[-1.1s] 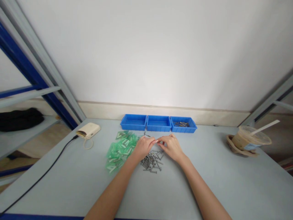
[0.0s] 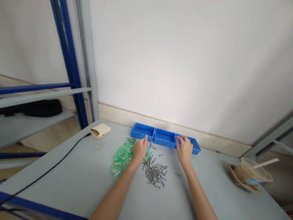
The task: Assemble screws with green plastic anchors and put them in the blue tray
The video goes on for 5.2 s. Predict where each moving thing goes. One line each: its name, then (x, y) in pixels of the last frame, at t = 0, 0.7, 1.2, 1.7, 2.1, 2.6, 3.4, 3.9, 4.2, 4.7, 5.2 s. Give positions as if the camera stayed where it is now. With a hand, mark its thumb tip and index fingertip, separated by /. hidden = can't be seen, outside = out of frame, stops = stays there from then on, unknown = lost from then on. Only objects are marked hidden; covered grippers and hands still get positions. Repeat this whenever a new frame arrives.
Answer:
small pale plastic anchor: (146, 137) (160, 154) (162, 152) (161, 153) (162, 154) (162, 153) (162, 154) (162, 152) (162, 152) (163, 153) (160, 148)
left hand: (147, 136)/(147, 147) (160, 152)/(159, 154) (162, 153)/(162, 155) (162, 151)/(160, 157) (162, 152)/(161, 158) (163, 154)/(162, 157) (162, 152)/(160, 157) (162, 150)/(160, 157) (164, 152)/(162, 157) (165, 152)/(162, 157) (162, 147)/(159, 159)
right hand: (177, 141)/(175, 137) (164, 154)/(163, 153) (165, 155)/(162, 152) (165, 154)/(162, 154) (164, 157)/(162, 153) (166, 154)/(162, 152) (165, 155)/(163, 156) (166, 155)/(161, 152) (166, 154)/(161, 155) (166, 154)/(163, 155) (167, 154)/(165, 155)

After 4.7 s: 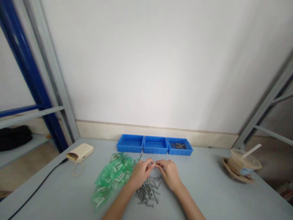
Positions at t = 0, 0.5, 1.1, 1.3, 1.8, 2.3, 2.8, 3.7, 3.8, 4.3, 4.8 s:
small pale plastic anchor: (153, 164) (150, 160) (136, 150) (138, 152) (154, 166) (155, 162) (155, 166) (155, 166) (155, 166) (156, 167) (154, 162)
dark metal screw: hidden hidden hidden (142, 155) (156, 168) (158, 163) (158, 166) (158, 167) (158, 166) (159, 167) (171, 158)
left hand: (155, 164)/(154, 170) (151, 158)/(151, 172) (137, 150)/(141, 157) (139, 151)/(141, 157) (154, 165)/(154, 168) (155, 165)/(156, 168) (156, 165)/(154, 175) (156, 165)/(154, 174) (156, 165)/(154, 174) (157, 166)/(153, 175) (155, 162)/(153, 169)
right hand: (157, 165)/(154, 167) (158, 165)/(156, 166) (155, 155)/(151, 154) (143, 157)/(142, 157) (159, 168)/(158, 169) (159, 165)/(157, 166) (159, 166)/(155, 166) (158, 168)/(157, 166) (158, 167)/(157, 168) (159, 168)/(158, 169) (170, 155)/(168, 155)

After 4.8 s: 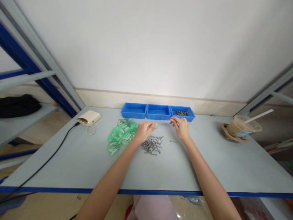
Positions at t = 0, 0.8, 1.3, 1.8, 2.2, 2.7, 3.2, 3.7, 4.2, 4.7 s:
small pale plastic anchor: (156, 125) (149, 124) (150, 126) (157, 128) stops
dark metal screw: hidden hidden (151, 134) (160, 127) stops
left hand: (157, 125)/(155, 130) (151, 125)/(150, 125) (151, 126)/(151, 127) (158, 129)/(158, 130) (159, 130)/(159, 129) (157, 128)/(155, 132) stops
right hand: (171, 119)/(169, 119) (155, 137)/(155, 134) (152, 136)/(151, 135) (160, 127)/(159, 129) stops

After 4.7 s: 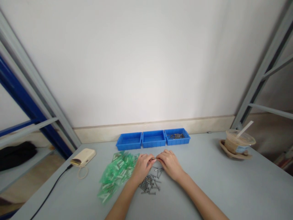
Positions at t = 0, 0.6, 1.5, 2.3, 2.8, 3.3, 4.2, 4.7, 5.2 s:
small pale plastic anchor: (153, 159) (154, 161) (153, 160) hidden hidden (153, 161) (154, 160) (155, 161) (142, 152)
dark metal screw: (156, 158) (157, 160) (155, 160) (154, 159) (153, 159) (155, 160) (157, 160) (158, 160) (163, 156)
right hand: (158, 159)/(157, 161) (157, 161)/(157, 161) (157, 160)/(156, 162) (155, 160)/(153, 159) (156, 161)/(152, 159) (157, 161)/(154, 159) (159, 161)/(156, 161) (159, 160)/(156, 160) (164, 156)/(164, 157)

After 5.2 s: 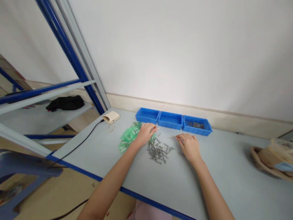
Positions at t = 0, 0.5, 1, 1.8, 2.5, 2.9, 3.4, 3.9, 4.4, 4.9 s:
small pale plastic anchor: (157, 127) (153, 128) (154, 129) (162, 136) stops
dark metal screw: hidden hidden (159, 140) (165, 137) stops
left hand: (158, 129)/(157, 131) (155, 129)/(153, 130) (155, 131)/(155, 132) (163, 136)/(162, 137) (162, 135)/(159, 141) (163, 134)/(160, 141) (163, 135)/(160, 142) (163, 135)/(162, 141) (163, 134)/(161, 139) (164, 137)/(163, 138)
right hand: (177, 137)/(176, 139) (190, 127)/(192, 123) (163, 140)/(163, 141) (165, 137)/(164, 137) (166, 137)/(165, 136) (165, 137)/(165, 137) (166, 137)/(165, 137) (166, 137)/(164, 136) (162, 140)/(162, 135) (166, 137)/(163, 137)

